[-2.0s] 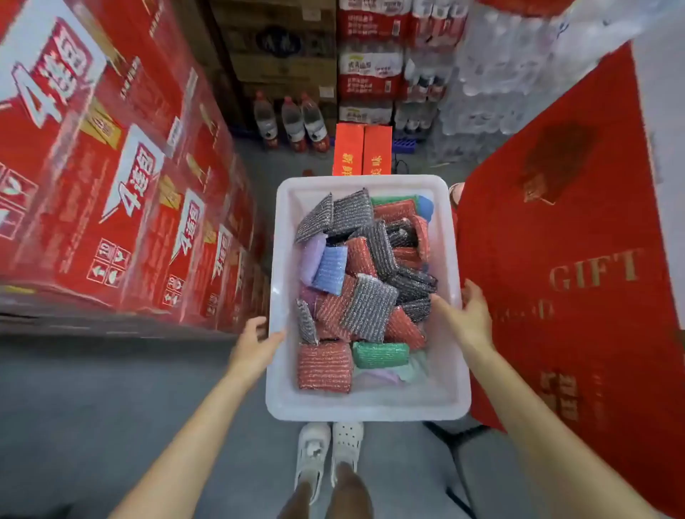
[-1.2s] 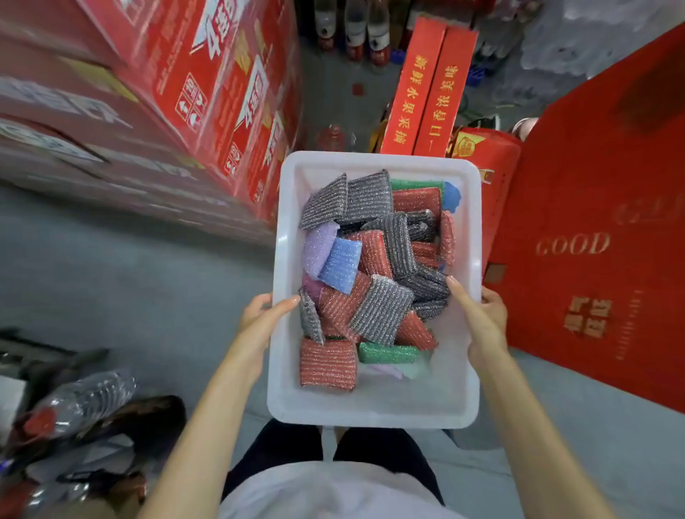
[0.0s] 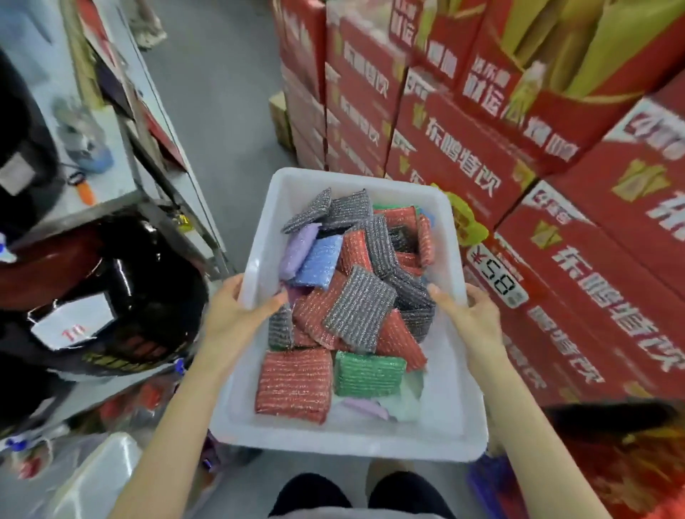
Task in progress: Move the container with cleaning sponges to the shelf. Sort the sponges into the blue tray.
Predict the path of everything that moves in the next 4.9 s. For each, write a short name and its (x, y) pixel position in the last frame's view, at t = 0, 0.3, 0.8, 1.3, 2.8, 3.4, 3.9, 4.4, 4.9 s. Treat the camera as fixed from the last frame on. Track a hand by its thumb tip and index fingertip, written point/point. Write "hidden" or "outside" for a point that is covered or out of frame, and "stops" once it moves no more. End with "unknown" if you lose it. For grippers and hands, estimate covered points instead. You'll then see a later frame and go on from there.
white plastic bin: (355, 314) (331, 212) (248, 108) (201, 35) outside outside outside stops
gray scouring sponge: (280, 327) (267, 208) (182, 70) outside outside outside outside stops
gray scouring sponge: (361, 309) (333, 193) (235, 74) outside outside outside outside outside outside
red scouring sponge: (318, 311) (297, 200) (207, 78) outside outside outside outside stops
red scouring sponge: (354, 251) (313, 133) (202, 23) outside outside outside outside outside outside
gray scouring sponge: (380, 245) (332, 121) (213, 9) outside outside outside outside outside outside
red scouring sponge: (400, 339) (376, 221) (284, 102) (232, 29) outside outside outside stops
green scouring sponge: (369, 376) (359, 260) (279, 135) (232, 55) outside outside outside stops
gray scouring sponge: (410, 289) (371, 177) (270, 71) (216, 7) outside outside stops
pair of gray scouring sponges: (331, 212) (281, 107) (174, 15) outside outside outside outside stops
left hand: (285, 292)/(262, 278) (260, 180)/(233, 177) (171, 64)/(154, 75) outside outside outside outside outside outside
right hand: (431, 285)/(450, 288) (383, 143)/(399, 142) (256, 17)/(268, 19) outside outside outside outside outside outside

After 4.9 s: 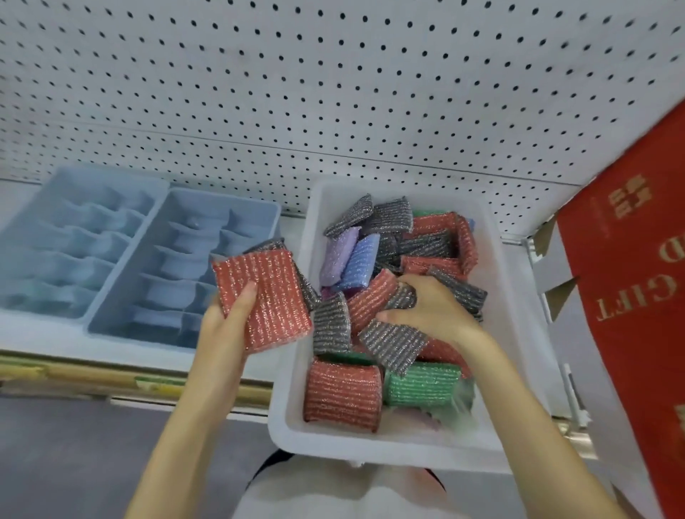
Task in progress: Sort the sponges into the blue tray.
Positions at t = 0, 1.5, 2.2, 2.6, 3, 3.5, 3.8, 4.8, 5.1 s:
gray scouring sponge: (332, 323) (293, 275) (162, 189) (180, 198) (104, 163) stops
gray scouring sponge: (394, 337) (171, 291) (8, 216) outside (27, 211) (55, 229) (151, 203) (94, 169) (94, 169)
red scouring sponge: (370, 301) (128, 285) outside outside (22, 200) (69, 210) (37, 229) (41, 252) (70, 245)
red scouring sponge: (263, 299) (161, 322) (1, 237) outside (20, 219) (53, 237) (22, 247) (24, 263) (47, 275)
gray scouring sponge: (294, 273) hidden hidden hidden hidden hidden (12, 207) (27, 222) (53, 217)
left hand: (254, 282)/(263, 276) (152, 293)/(163, 284) outside/(14, 210) outside (31, 213)/(58, 211) (53, 207)/(95, 217) (13, 217)/(42, 222) (17, 239)/(50, 242) (42, 243)/(74, 239)
right hand: (372, 316)/(390, 278) (305, 268)/(314, 250) (188, 192)/(187, 179) (210, 208)/(202, 199) (112, 196)/(118, 188) (96, 229)/(111, 205) (176, 207)/(181, 182) (119, 206)/(116, 196) (92, 243)/(107, 230)

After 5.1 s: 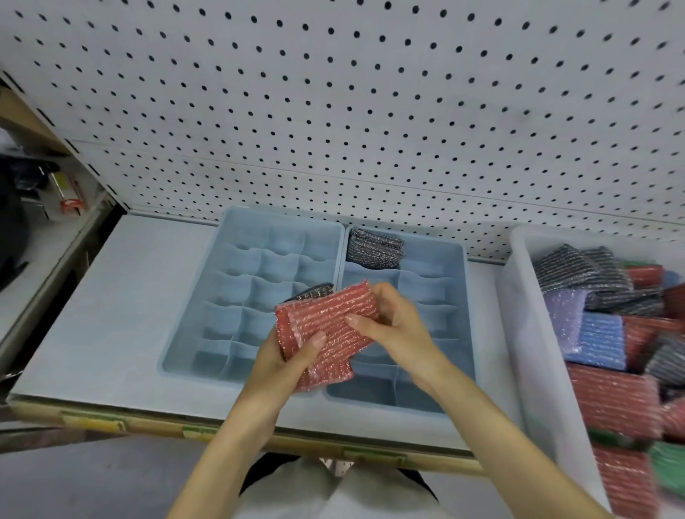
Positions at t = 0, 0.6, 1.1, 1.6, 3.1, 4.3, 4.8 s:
red scouring sponge: (332, 324) (372, 250) stops
red scouring sponge: (320, 362) (281, 347) (280, 358) (280, 358) (368, 272) (369, 260) (369, 260)
gray scouring sponge: (312, 293) (291, 313) (282, 314) (283, 314) (316, 342) (365, 278) (367, 279)
left hand: (328, 331)/(319, 313) (282, 334)/(276, 324) (282, 347)/(277, 335) (281, 346)/(278, 337) (308, 334)/(315, 323) (340, 341)/(334, 301) (336, 342)/(336, 304)
right hand: (346, 319)/(351, 302) (387, 253)/(394, 250) (397, 271)/(382, 254) (399, 275)/(373, 249) (376, 276)/(373, 262) (381, 279)/(374, 264) (405, 288)/(370, 258)

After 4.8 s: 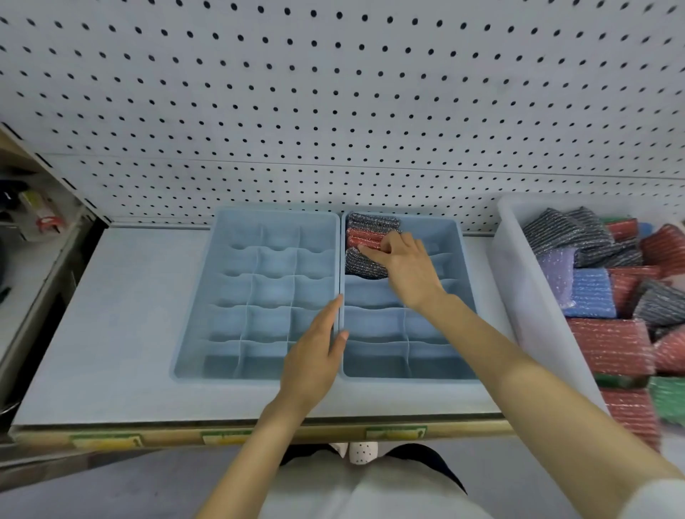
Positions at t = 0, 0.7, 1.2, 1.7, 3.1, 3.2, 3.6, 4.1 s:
gray scouring sponge: hidden hidden hidden hidden outside (671, 317) (678, 319) (593, 270)
red scouring sponge: (611, 347) (611, 347) (569, 344) (655, 376) (650, 344) (651, 348) (649, 350) (392, 300)
red scouring sponge: (670, 349) (670, 349) (670, 349) (647, 343) (649, 357) (645, 357) (638, 362) (404, 303)
green scouring sponge: (667, 398) (667, 398) (667, 398) (667, 398) (533, 329) (528, 334) (521, 329) (306, 315)
gray scouring sponge: (660, 304) (660, 304) (660, 304) (660, 304) (597, 381) (594, 384) (585, 391) (396, 319)
left hand: (347, 327)/(341, 290) (510, 328)/(507, 312) (624, 329)/(618, 315) (606, 332)/(607, 322) outside/(668, 339) outside/(677, 347) outside/(673, 349) (406, 301)/(397, 290)
right hand: (405, 268)/(367, 243) (568, 313)/(571, 300) (612, 356)/(604, 307) outside outside (664, 322)/(663, 289) (672, 318)/(673, 297) (600, 268)/(587, 241)

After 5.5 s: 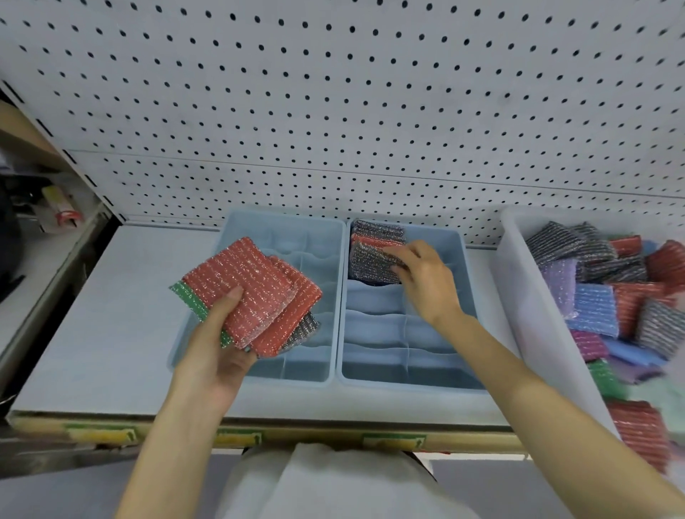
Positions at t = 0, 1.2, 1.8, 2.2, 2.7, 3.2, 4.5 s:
red scouring sponge: (241, 289) (373, 274) (369, 286) (373, 282) stops
red scouring sponge: (287, 307) (321, 340) (300, 339) (326, 341) (339, 343) (341, 341) (370, 287)
green scouring sponge: (195, 303) (281, 304) (257, 310) (290, 308) (298, 314) (298, 314) (307, 315)
gray scouring sponge: (302, 330) (337, 364) (313, 367) (344, 370) (342, 379) (308, 381) (311, 372)
left hand: (243, 286)/(243, 282) (281, 305)/(293, 295) (256, 310)/(270, 301) (289, 311)/(300, 298) (293, 315)/(309, 310) (290, 313)/(308, 310) (295, 315)/(297, 298)
right hand: (397, 268)/(388, 250) (387, 276)/(384, 270) (387, 291)/(387, 282) (334, 313)/(342, 290) (357, 322)/(355, 308) (360, 317)/(361, 304) (355, 300)/(350, 288)

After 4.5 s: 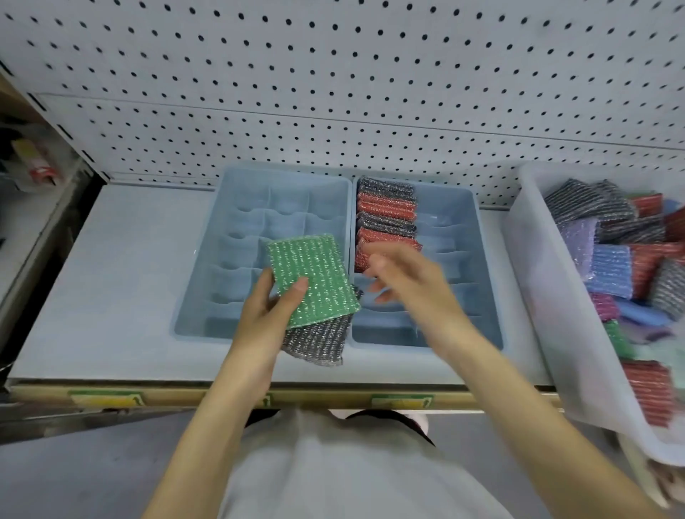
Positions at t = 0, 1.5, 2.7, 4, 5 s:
green scouring sponge: (312, 279) (380, 262) stops
gray scouring sponge: (319, 336) (321, 327) (377, 282) (459, 292) (459, 292)
pair of gray scouring sponges: (588, 201) (588, 201) (588, 201) (543, 202) (574, 264)
left hand: (304, 278)/(305, 260) (307, 309)/(309, 297) (345, 294)/(347, 279) (647, 280)/(584, 255) (620, 274)/(563, 252)
right hand: (368, 261)/(363, 248) (409, 248)/(401, 240) (410, 284)/(391, 283) (572, 204)/(600, 178) (626, 276)/(599, 248)

